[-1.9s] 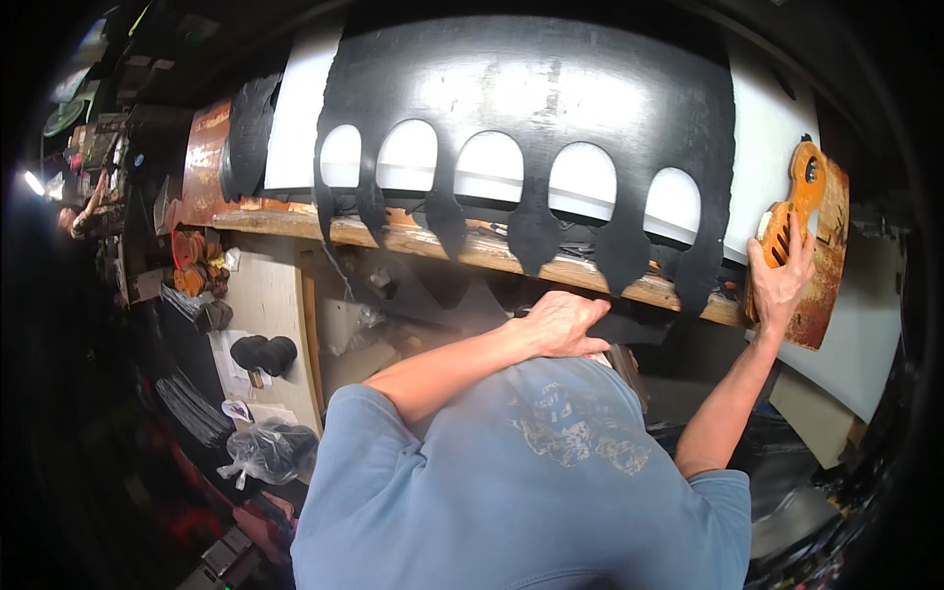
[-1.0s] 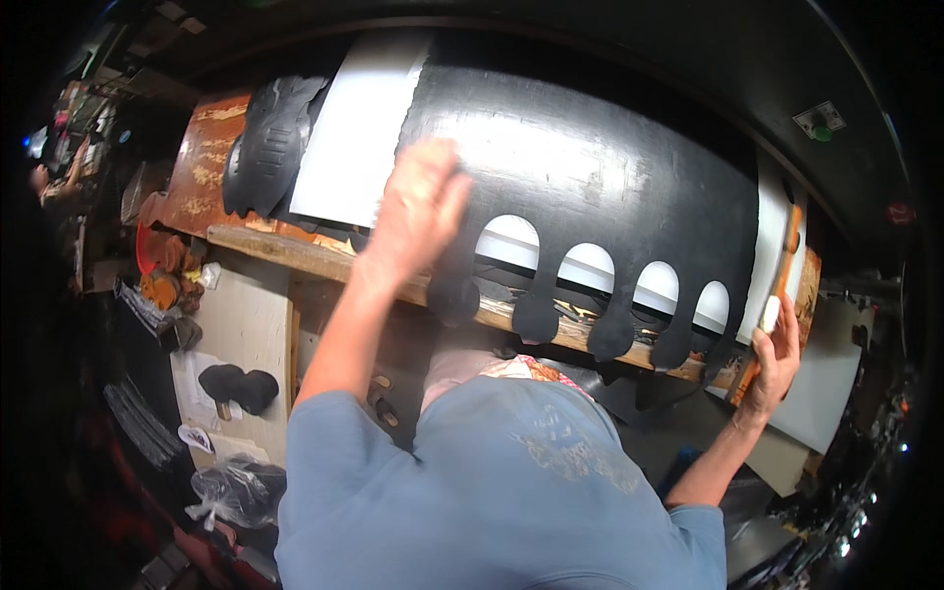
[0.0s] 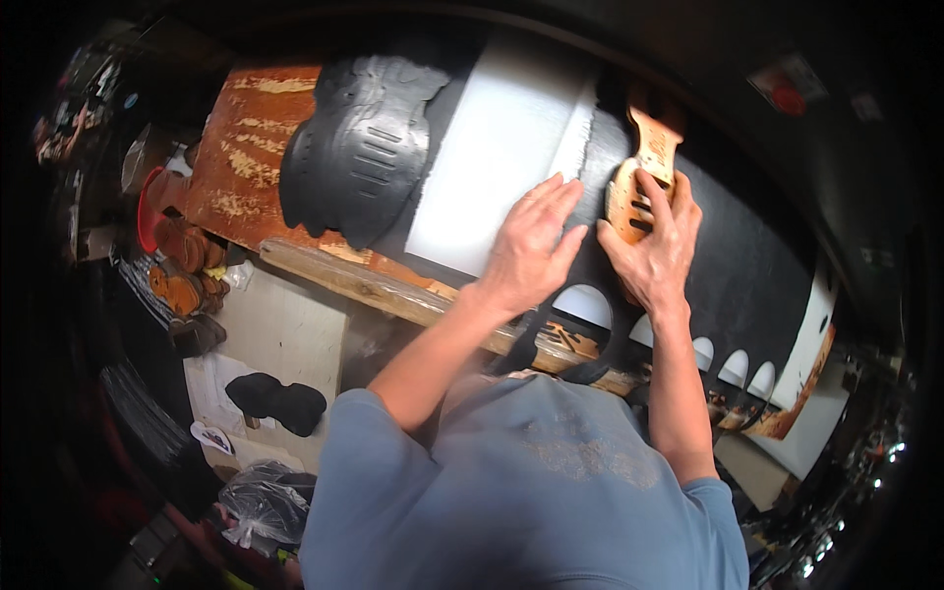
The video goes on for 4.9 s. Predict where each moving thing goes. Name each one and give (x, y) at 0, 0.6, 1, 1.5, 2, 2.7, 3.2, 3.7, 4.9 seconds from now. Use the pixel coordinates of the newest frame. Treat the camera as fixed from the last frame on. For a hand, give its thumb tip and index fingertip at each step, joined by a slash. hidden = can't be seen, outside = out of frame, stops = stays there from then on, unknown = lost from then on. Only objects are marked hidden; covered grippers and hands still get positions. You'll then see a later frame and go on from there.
orange sole-shaped cutting die: (649, 170) (648, 167) (646, 169) (647, 167) (654, 169) (655, 188) stops
stack of black rubber soles: (361, 147) (374, 147) (373, 139) (382, 123) (312, 112) (331, 146) (325, 161) (322, 165) (317, 169)
left hand: (560, 217)/(560, 171) (315, 129)/(300, 141) (375, 143)/(319, 125) (397, 155)/(326, 125) (304, 186)/(278, 133) (293, 202)/(274, 159) (294, 205)/(262, 147) (285, 203)/(258, 162) (296, 201)/(263, 175)
right hand: (610, 227)/(640, 174) (609, 225)/(640, 178) (607, 223)/(636, 176) (605, 222)/(634, 175) (622, 220)/(653, 176) (393, 148)/(390, 49) (365, 181)/(388, 66) (368, 180)/(376, 68) (364, 167)/(355, 123)

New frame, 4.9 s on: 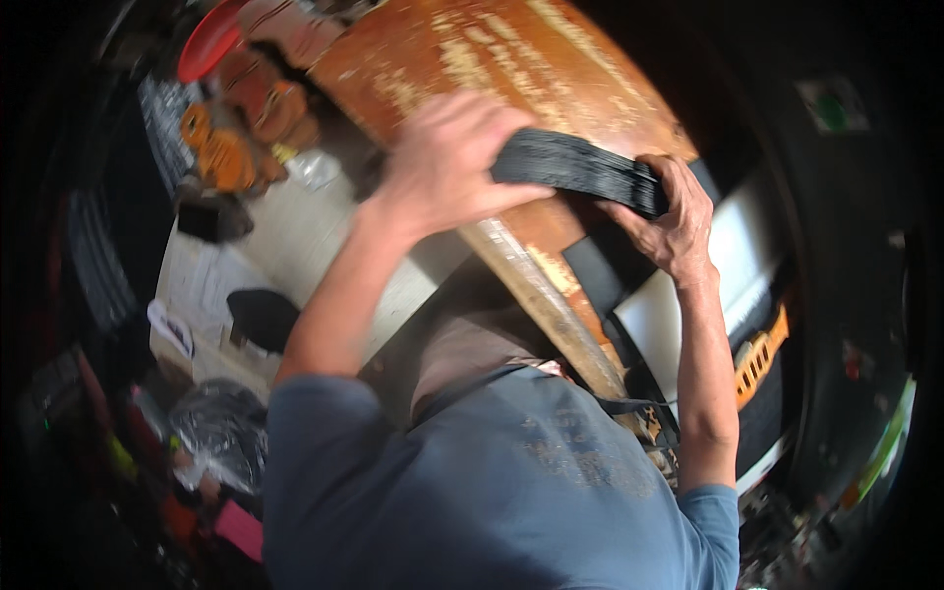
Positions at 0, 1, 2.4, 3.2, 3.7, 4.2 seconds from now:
stack of black rubber soles: (578, 165) (570, 249) (292, 325) (296, 316) (295, 321) (293, 313)
left hand: (535, 180)/(524, 121) (500, 299)/(459, 247) (233, 304)/(232, 295) (304, 350)/(312, 331) (270, 338)/(280, 326) (264, 326)/(267, 330)
right hand: (612, 198)/(643, 158) (627, 297)/(655, 238) (319, 358)/(341, 322) (320, 350)/(348, 316) (382, 348)/(397, 330) (473, 352)/(473, 340)

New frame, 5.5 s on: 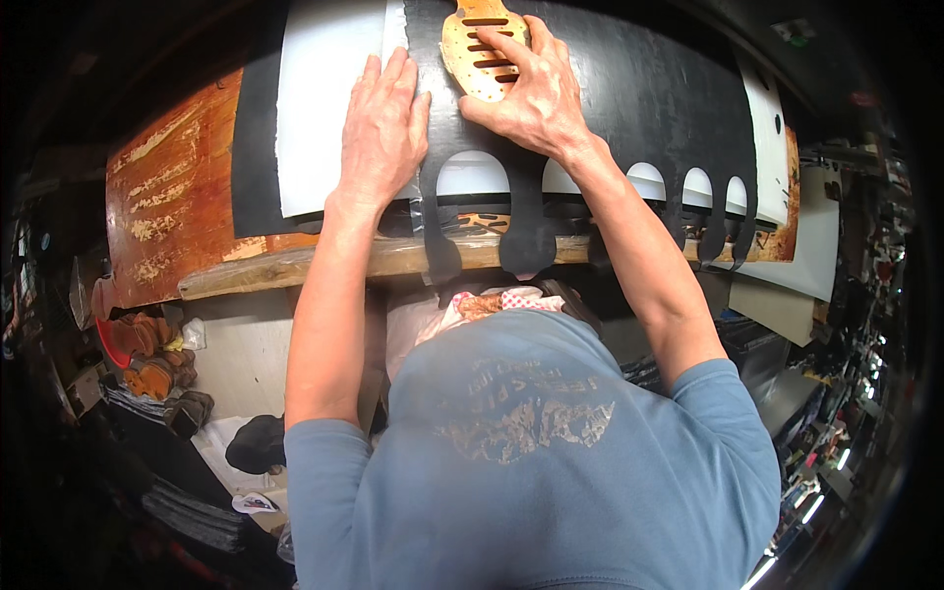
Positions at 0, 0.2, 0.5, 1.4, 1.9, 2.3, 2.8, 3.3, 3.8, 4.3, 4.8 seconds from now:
orange sole-shaped cutting die: (484, 37) (486, 37) (473, 24) (465, 45) (458, 99) (458, 99) (458, 99) (458, 99) (470, 34) (531, 10) (566, 29)
large black rubber sheet with cutouts: (619, 96) (619, 96) (619, 96) (645, 95) (646, 160) (611, 194) (579, 195) (593, 148) (619, 79) (653, 68) (653, 68)
white cutting board: (322, 103) (322, 103) (322, 103) (329, 95) (334, 159) (354, 217) (343, 205) (334, 170) (334, 89) (344, 76) (344, 76)
left hand: (420, 97)/(411, 59) (419, 88)/(415, 54) (421, 92)/(413, 49) (412, 161)/(420, 145) (468, 209)/(458, 218) (461, 197)/(447, 208) (468, 194)/(449, 208) (483, 207)/(469, 220) (425, 111)/(425, 75) (441, 102)/(436, 70) (579, 133)/(555, 81)
right hand: (472, 102)/(483, 34) (472, 101)/(483, 35) (473, 106)/(490, 33) (514, 100)/(540, 53) (809, 145)/(789, 136) (735, 176)/(720, 183) (655, 190)/(662, 204) (683, 190)/(676, 203) (453, 114)/(479, 30) (563, 77)/(550, 13) (600, 80)/(565, 26)

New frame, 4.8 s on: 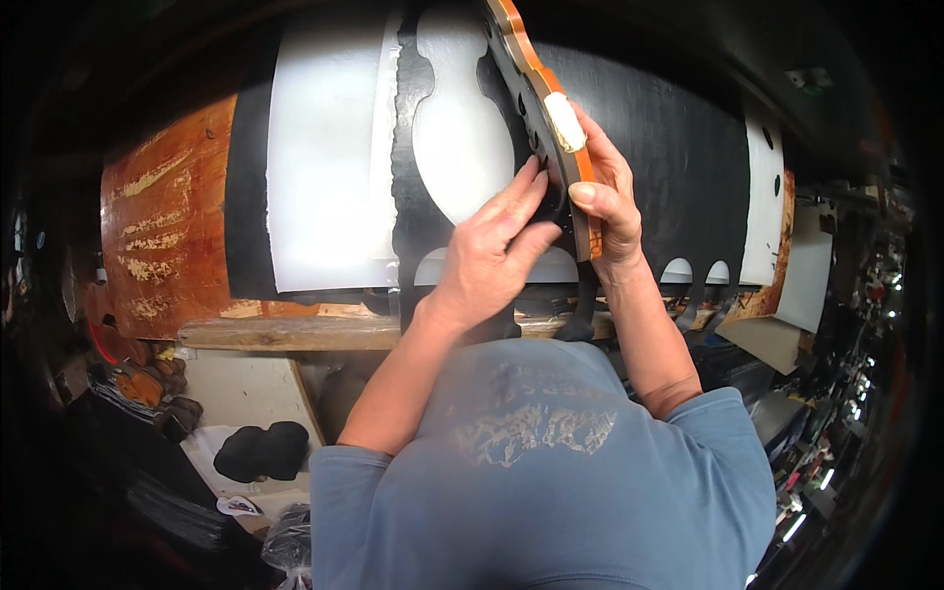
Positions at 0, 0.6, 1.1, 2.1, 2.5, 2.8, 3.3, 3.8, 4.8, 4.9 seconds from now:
orange sole-shaped cutting die: (549, 118) (549, 114) (556, 118) (560, 118) (550, 145) (541, 176) hidden hidden (563, 114) (567, 112)
large black rubber sheet with cutouts: (634, 162) (634, 162) (634, 162) (634, 162) (685, 238) (661, 297) (640, 312) (634, 300) (660, 179) (676, 163)
white cutting board: (327, 155) (327, 155) (327, 155) (327, 155) (320, 199) (322, 241) (357, 324) (343, 305) (329, 165) (334, 155)
black slotted rubber sole: (528, 133) (262, 170) (206, 218) stops
left hand: (551, 230)/(533, 170) (231, 253)/(234, 235) (391, 181)/(361, 141) (452, 185)/(446, 155) (493, 302)/(494, 307) (485, 288)/(482, 295) (534, 292)/(530, 291) (546, 279)/(539, 266) (508, 124)/(510, 93) (509, 123)/(510, 91)
right hand: (574, 190)/(552, 103) (584, 186)/(554, 104) (592, 190)/(560, 107) (545, 194)/(570, 123) (573, 196)/(599, 160) (782, 229)/(770, 215) (697, 259)/(691, 265) (667, 258)/(669, 268) (537, 192)/(564, 113) (546, 194)/(566, 117)

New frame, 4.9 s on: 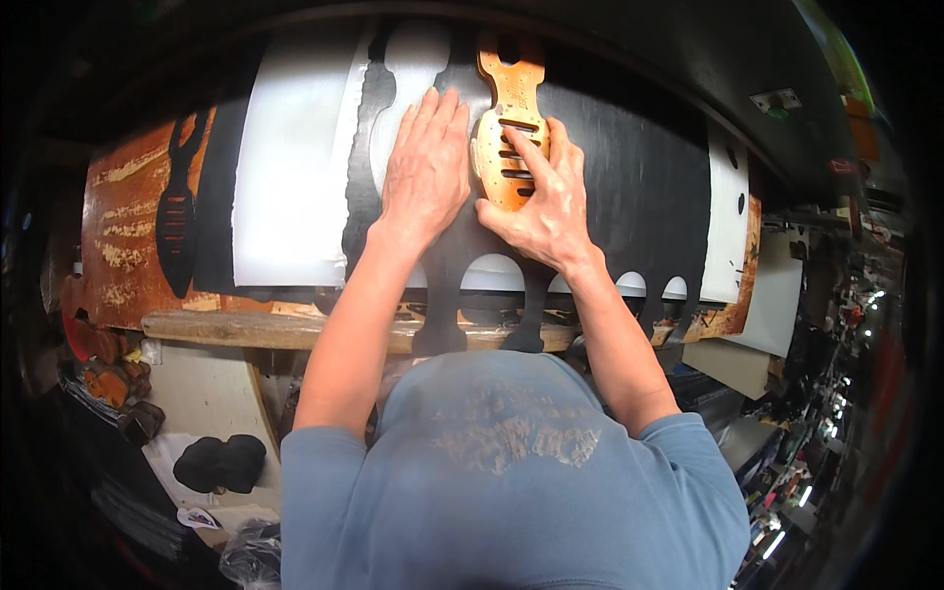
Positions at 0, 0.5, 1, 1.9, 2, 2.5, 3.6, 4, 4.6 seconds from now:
orange sole-shaped cutting die: (512, 125) (564, 158) (581, 166) (574, 154) (575, 160) (613, 159) (567, 171) (561, 208) hidden
large black rubber sheet with cutouts: (597, 177) (597, 177) (597, 177) (597, 177) (597, 177) (597, 177) (585, 243) (581, 275) (573, 284)
white cutting board: (289, 165) (289, 165) (289, 165) (289, 165) (289, 165) (289, 165) (277, 198) (271, 258) (292, 296)
black slotted rubber sole: hidden (547, 154) (540, 174) (177, 210) stops
left hand: (457, 136)/(460, 106) (538, 218)/(506, 136) (514, 222)/(510, 191) (167, 237)/(142, 238) (270, 185)/(246, 155) (406, 180)/(392, 141) (489, 308)/(487, 314) (472, 278)/(461, 287) (480, 274)/(459, 284)
right hand: (490, 205)/(511, 131) (582, 232)/(574, 151) (604, 222)/(579, 150) (610, 222)/(577, 155) (613, 222)/(578, 153) (591, 220)/(613, 160) (571, 194)/(600, 161) (764, 228)/(761, 223) (624, 277)/(632, 272)

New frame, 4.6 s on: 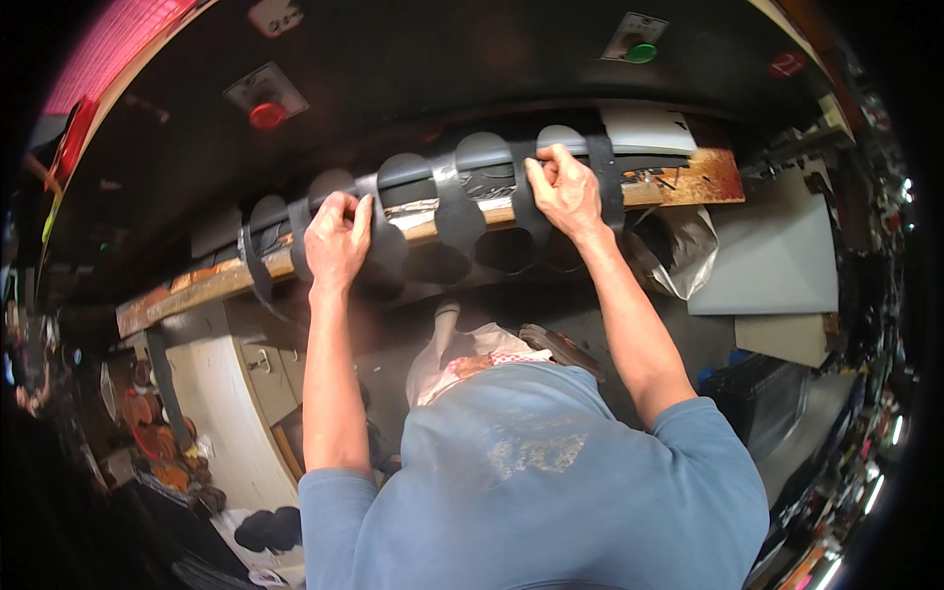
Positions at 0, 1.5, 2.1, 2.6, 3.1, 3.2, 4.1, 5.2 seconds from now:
orange sole-shaped cutting die: hidden (426, 68) (451, 52) (515, 41) (495, 72) (496, 70) (495, 75) (488, 71)
large black rubber sheet with cutouts: (443, 170) (400, 126) stops
white cutting board: (218, 236) (219, 151) stops
black slotted rubber sole: hidden hidden (415, 48) (391, 52) (286, 70) (244, 94) (171, 165) (171, 165)
left hand: (367, 198)/(352, 213) (392, 96)/(388, 77) (445, 99)/(427, 73) (420, 104)/(431, 107) (292, 134)/(290, 122) (249, 157)/(248, 146) (370, 141)/(352, 101) (340, 131)/(336, 102)
right hand: (530, 166)/(541, 160) (432, 118)/(441, 70) (467, 79)/(469, 51) (546, 59)/(530, 50) (491, 134)/(505, 81) (495, 133)/(506, 80) (489, 132)/(508, 84) (487, 131)/(510, 79)

